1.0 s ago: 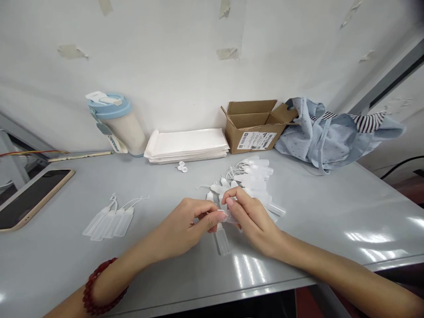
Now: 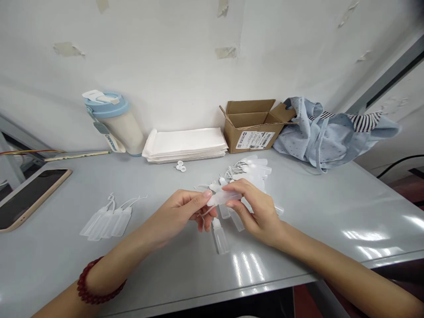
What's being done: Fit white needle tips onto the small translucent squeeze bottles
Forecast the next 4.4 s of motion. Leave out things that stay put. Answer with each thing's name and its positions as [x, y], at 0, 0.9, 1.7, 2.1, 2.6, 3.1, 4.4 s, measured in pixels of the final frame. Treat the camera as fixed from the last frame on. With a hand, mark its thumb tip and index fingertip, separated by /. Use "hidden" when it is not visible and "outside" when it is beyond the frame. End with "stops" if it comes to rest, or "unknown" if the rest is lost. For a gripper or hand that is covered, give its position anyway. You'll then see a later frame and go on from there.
translucent squeeze bottle: [227, 197] [224, 201] [226, 198] [224, 200] [226, 189] [226, 191] [219, 188]
white needle tip: [212, 201] [214, 202] [214, 200] [213, 202] [214, 192] [215, 192] [210, 186]
left hand: [214, 192]/[216, 222] [219, 204]/[214, 216] [214, 199]/[213, 224] [216, 205]/[217, 220] [215, 200]/[215, 222] [205, 190]/[199, 212] [179, 177]/[190, 171]
right hand: [230, 199]/[222, 192] [227, 189]/[225, 203] [229, 194]/[221, 197] [228, 190]/[224, 201] [233, 182]/[232, 189] [231, 182]/[241, 194] [229, 202]/[230, 209]

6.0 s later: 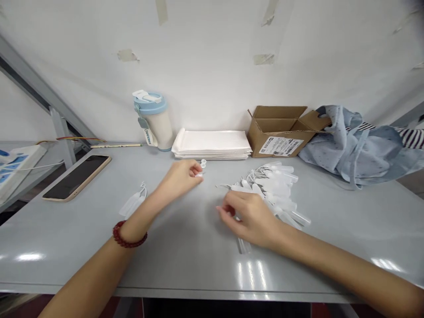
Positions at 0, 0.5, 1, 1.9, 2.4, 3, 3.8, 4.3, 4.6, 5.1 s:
translucent squeeze bottle: [155, 207] [161, 207] [167, 206] [245, 187] [241, 189] [246, 187] [245, 190] [253, 188] [254, 188] [247, 193]
white needle tip: [199, 175] [182, 157] [183, 156] [234, 184] [230, 181] [236, 186] [247, 202] [259, 220] [254, 214] [250, 205]
left hand: [201, 178]/[201, 175] [186, 158]/[181, 155] [191, 159]/[184, 154] [232, 186]/[228, 179] [231, 185]/[224, 182] [232, 186]/[220, 182] [241, 205]/[247, 197] [254, 226]/[257, 218] [248, 216]/[250, 211] [238, 209]/[240, 192]
right hand: [222, 208]/[226, 217] [136, 224]/[157, 200] [165, 222]/[167, 203] [243, 193]/[237, 176] [244, 195]/[234, 185] [241, 192]/[236, 185] [240, 193]/[234, 187] [252, 184]/[245, 184] [254, 190]/[244, 186] [243, 194]/[240, 194]

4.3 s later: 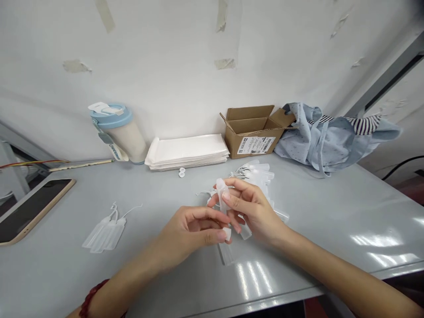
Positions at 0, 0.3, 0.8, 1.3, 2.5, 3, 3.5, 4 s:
translucent squeeze bottle: [223, 196] [223, 196] [218, 201] [224, 196] [221, 211] [220, 213] stops
white needle tip: [227, 233] [221, 227] [203, 224] [225, 232] [209, 210] [207, 208] [208, 212] [210, 215]
left hand: [229, 236]/[232, 226] [223, 226]/[225, 220] [203, 225]/[208, 204] [227, 236]/[228, 217] [211, 214]/[217, 210] [212, 217]/[217, 200] [212, 210]/[212, 220] [210, 209]/[211, 224]
right hand: [222, 192]/[217, 192] [223, 199]/[215, 195] [214, 203]/[214, 202] [223, 192]/[220, 200] [213, 201]/[222, 218] [213, 197]/[223, 218] [215, 205]/[218, 221] [219, 199]/[223, 215]

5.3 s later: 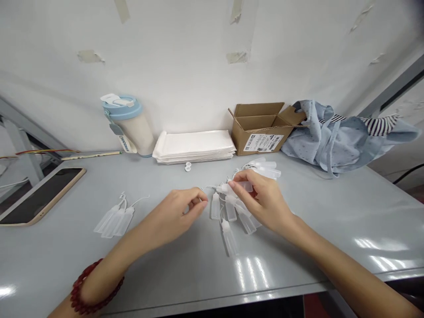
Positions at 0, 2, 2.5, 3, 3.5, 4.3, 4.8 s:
translucent squeeze bottle: [124, 222] [130, 225] [190, 221] [217, 212] [223, 201] [234, 192] [227, 194]
white needle tip: [187, 169] [187, 169] [187, 169] [187, 169] [187, 169] [188, 176] [191, 191]
left hand: [204, 200]/[205, 210] [141, 208]/[135, 212] [198, 213]/[195, 212] [214, 213]/[218, 209] [210, 198]/[213, 202] [186, 181]/[192, 177] [193, 192]/[197, 192]
right hand: [232, 183]/[234, 185] [236, 181]/[238, 183] [215, 215]/[214, 206] [212, 222]/[208, 193] [219, 211]/[211, 190] [226, 199]/[217, 182] [226, 198]/[214, 183]

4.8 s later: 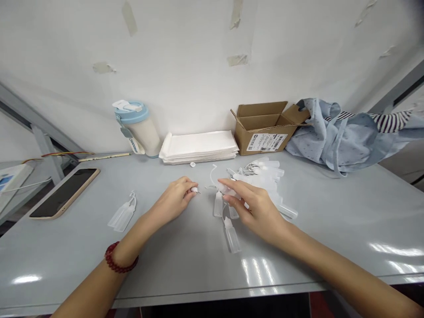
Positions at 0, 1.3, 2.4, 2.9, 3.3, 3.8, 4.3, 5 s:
translucent squeeze bottle: [227, 191] [222, 220] [222, 228] [223, 207] [223, 206] [220, 210] [220, 212] [227, 194]
white needle tip: [195, 189] [208, 215] [206, 219] [209, 204] [211, 205] [206, 209] [208, 212] [214, 196]
left hand: [197, 190]/[201, 191] [211, 217]/[210, 224] [213, 227]/[201, 242] [214, 202]/[208, 224] [218, 205]/[207, 224] [160, 165]/[159, 160] [172, 164]/[171, 164] [214, 193]/[216, 203]
right hand: [228, 195]/[217, 182] [221, 224]/[214, 218] [216, 214]/[221, 218] [221, 206]/[219, 203] [224, 192]/[226, 213] [223, 210]/[217, 207] [227, 214]/[217, 209] [227, 192]/[221, 188]

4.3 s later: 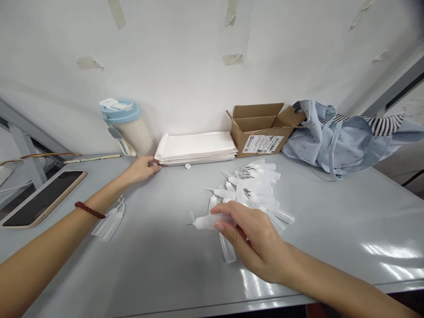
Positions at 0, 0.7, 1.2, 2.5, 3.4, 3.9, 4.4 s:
translucent squeeze bottle: [213, 221] [221, 200] [215, 210] [240, 193] [240, 193] hidden hidden
translucent squeeze bottle: [111, 227] [111, 227] [111, 227] [111, 227] [106, 229] [173, 234] [217, 207]
white needle tip: [197, 223] [207, 203] [202, 212] hidden hidden hidden hidden
left hand: [164, 167]/[164, 167] [206, 199]/[209, 209] [207, 216]/[207, 218] [196, 196]/[195, 203] [125, 208]/[96, 224] [187, 221]/[180, 230] [198, 196]/[202, 191]
right hand: [220, 224]/[209, 218] [221, 199]/[215, 193] [217, 197]/[232, 218] [251, 172]/[251, 172] [240, 183]/[236, 187] [217, 209]/[216, 214] [216, 212]/[211, 195]

